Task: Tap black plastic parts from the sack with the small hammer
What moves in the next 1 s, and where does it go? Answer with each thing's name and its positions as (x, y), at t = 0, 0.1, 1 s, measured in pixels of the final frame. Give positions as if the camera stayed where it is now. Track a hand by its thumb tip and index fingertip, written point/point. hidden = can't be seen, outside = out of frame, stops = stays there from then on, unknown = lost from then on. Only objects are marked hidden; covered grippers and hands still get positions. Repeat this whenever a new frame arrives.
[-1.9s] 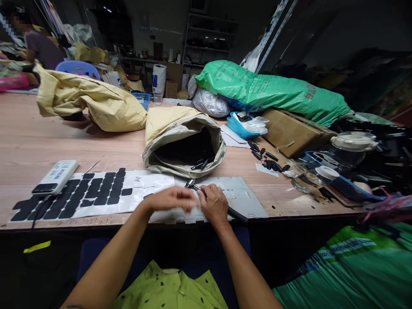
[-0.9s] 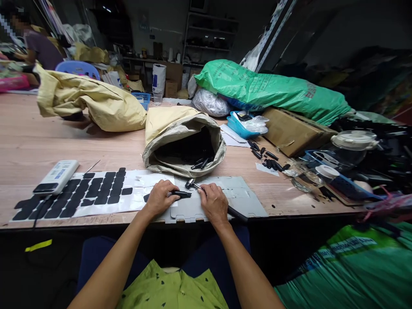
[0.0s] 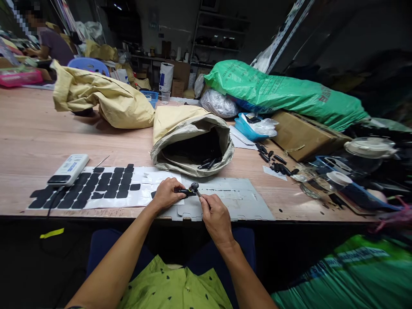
small hammer with black handle: (210, 211) (212, 211) (221, 202)
right hand: (204, 197)/(200, 196) (204, 196)/(200, 197) (207, 190)/(207, 189)

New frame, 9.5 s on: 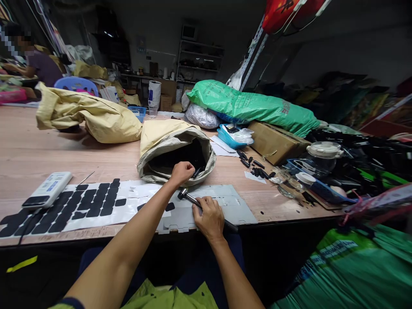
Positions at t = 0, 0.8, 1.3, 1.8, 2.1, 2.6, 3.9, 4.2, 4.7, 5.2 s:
small hammer with black handle: (206, 210) (208, 209) (208, 220) (202, 220) (199, 221) (213, 203) (211, 207) (213, 206) (215, 208) (216, 209)
left hand: (194, 171)/(195, 173) (174, 203)/(174, 200) (178, 202)/(179, 199) (179, 202)/(180, 199) (178, 202)/(178, 201) (179, 204)/(179, 201) (180, 191)/(181, 187) (181, 186)/(177, 191) (188, 175)/(187, 175) (180, 178)/(179, 175)
right hand: (196, 205)/(196, 199) (199, 201)/(199, 200) (202, 213)/(198, 202) (195, 212)/(191, 200) (190, 212)/(185, 201) (200, 197)/(199, 192) (200, 199)/(198, 197) (202, 196)/(202, 193) stops

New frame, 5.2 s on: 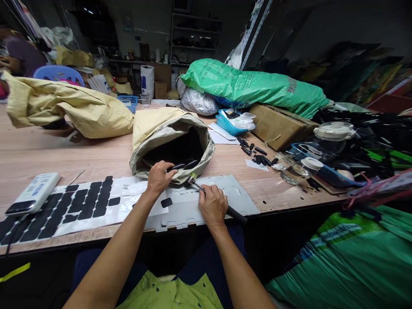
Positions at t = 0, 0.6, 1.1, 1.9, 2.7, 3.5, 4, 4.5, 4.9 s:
small hammer with black handle: (216, 200) (214, 203) (198, 215) (199, 207) (202, 201) (202, 202) (202, 202) (204, 201) (199, 216)
black plastic part: (175, 167) (169, 196) (169, 196) (169, 196) (179, 260) hidden hidden hidden hidden
black plastic part: hidden hidden hidden hidden hidden hidden (186, 160) (170, 198) (170, 198)
left hand: (176, 172)/(175, 169) (169, 198)/(169, 195) (169, 199)/(169, 196) (169, 199)/(169, 196) (180, 263)/(181, 260) (190, 172)/(190, 175) (185, 165)/(184, 163) (171, 201)/(172, 197) (171, 201)/(172, 197)
right hand: (202, 191)/(201, 187) (202, 192)/(200, 185) (189, 205)/(186, 193) (188, 196)/(185, 188) (188, 194)/(186, 189) (188, 194)/(186, 190) (188, 193)/(186, 190) (192, 192)/(190, 186) (192, 207)/(189, 196)

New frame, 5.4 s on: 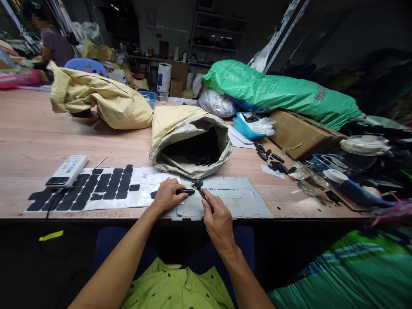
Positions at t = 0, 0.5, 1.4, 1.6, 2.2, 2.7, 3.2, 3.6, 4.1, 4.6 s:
small hammer with black handle: (212, 210) (219, 200) (220, 191) (221, 192) (221, 191) (220, 190) (220, 191) (221, 191) (215, 206) (209, 210)
black plastic part: (185, 191) (185, 192) (187, 240) hidden hidden hidden hidden hidden hidden hidden
left hand: (186, 194)/(186, 190) (186, 194)/(186, 190) (192, 245)/(191, 244) unknown
right hand: (205, 201)/(201, 189) (208, 188)/(205, 180) (208, 184)/(206, 179) (208, 184)/(207, 179) (208, 184)/(207, 179) (208, 184)/(206, 180) (208, 184)/(207, 180) (211, 185)/(209, 180) (208, 198)/(203, 187) (201, 198)/(195, 188)

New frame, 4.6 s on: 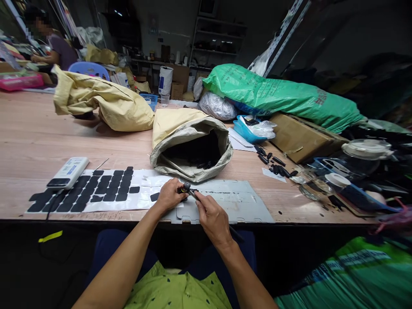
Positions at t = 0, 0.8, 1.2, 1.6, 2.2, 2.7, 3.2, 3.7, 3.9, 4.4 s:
small hammer with black handle: (209, 213) (221, 192) (221, 191) (220, 192) (220, 193) (221, 192) (220, 193) (220, 199) (217, 206) (211, 211)
black plastic part: (186, 191) (189, 192) (207, 246) hidden hidden hidden hidden hidden hidden hidden
black plastic part: hidden hidden hidden hidden hidden (197, 163) (188, 191) stops
left hand: (187, 193)/(185, 194) (186, 194)/(187, 192) (204, 250)/(206, 241) (175, 247)/(175, 239) (202, 162)/(202, 163) (196, 167)/(193, 167) (187, 193)/(187, 189) stops
right hand: (201, 201)/(196, 190) (210, 183)/(208, 177) (211, 183)/(208, 177) (211, 183)/(209, 176) (211, 185)/(208, 178) (212, 184)/(207, 178) (211, 184)/(208, 177) (212, 188)/(207, 180) (208, 197)/(202, 187) (202, 198)/(196, 188)

